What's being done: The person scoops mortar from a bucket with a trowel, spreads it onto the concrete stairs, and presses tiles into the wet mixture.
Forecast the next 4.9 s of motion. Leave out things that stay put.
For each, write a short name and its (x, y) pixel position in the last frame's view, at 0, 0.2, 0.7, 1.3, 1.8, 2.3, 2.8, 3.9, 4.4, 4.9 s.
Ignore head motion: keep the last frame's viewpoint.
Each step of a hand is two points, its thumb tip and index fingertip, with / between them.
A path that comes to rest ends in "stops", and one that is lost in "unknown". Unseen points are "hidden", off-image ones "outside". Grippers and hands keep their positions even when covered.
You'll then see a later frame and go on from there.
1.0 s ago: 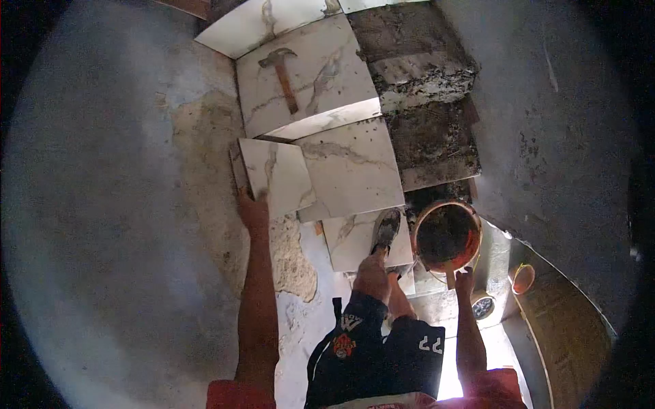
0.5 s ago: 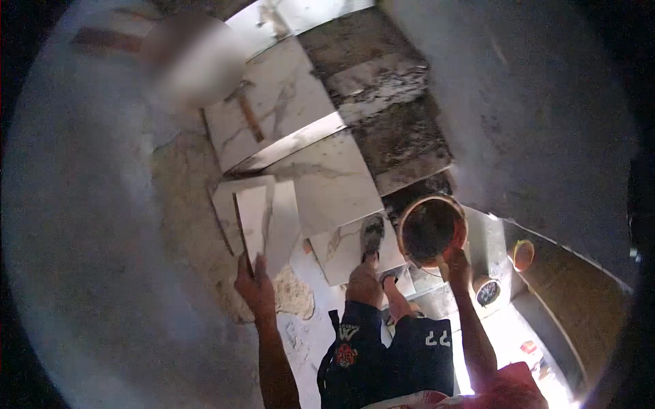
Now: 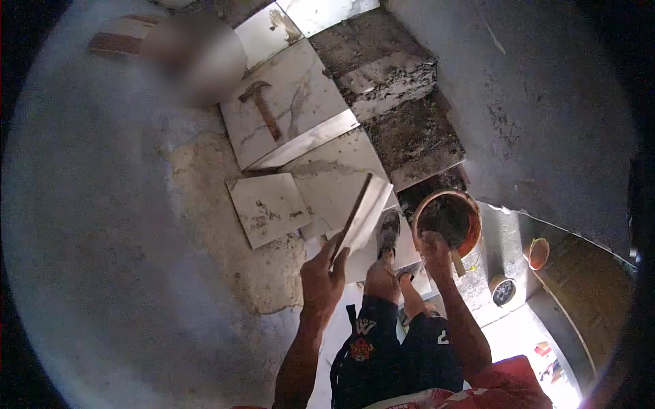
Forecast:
white marble-patterned tile: (362, 216) (371, 206) (407, 187) (444, 169) (339, 226) (270, 210) (271, 207) (275, 207) (289, 269) (324, 275)
left hand: (344, 249)/(338, 233) (353, 234)/(346, 222) (388, 208)/(382, 197) (424, 186)/(419, 175) (319, 256)/(311, 249) (252, 234)/(243, 234) (260, 220)/(248, 223) (254, 218)/(237, 216) (283, 296)/(273, 293) (319, 294)/(314, 293)
right hand: (421, 244)/(424, 236) (430, 252)/(429, 246) (428, 255)/(429, 250) (453, 256)/(454, 253) (443, 260)/(443, 256) (427, 267)/(430, 263) (444, 268)/(444, 263) (437, 274)/(439, 269) (446, 286)/(446, 283) (446, 294)/(446, 293)

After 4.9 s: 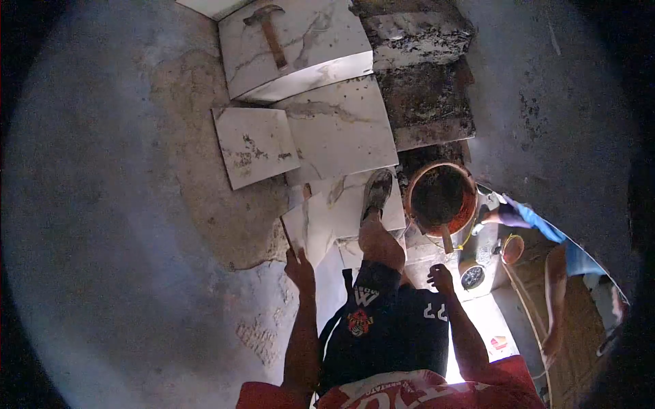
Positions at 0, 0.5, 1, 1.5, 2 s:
white marble-patterned tile: (308, 228) (308, 212) (307, 214) (306, 216) (313, 214)
left hand: (301, 249)/(295, 247) (301, 228)/(289, 228) (298, 232)/(291, 231) (293, 224)/(287, 223) (263, 165)/(258, 167)

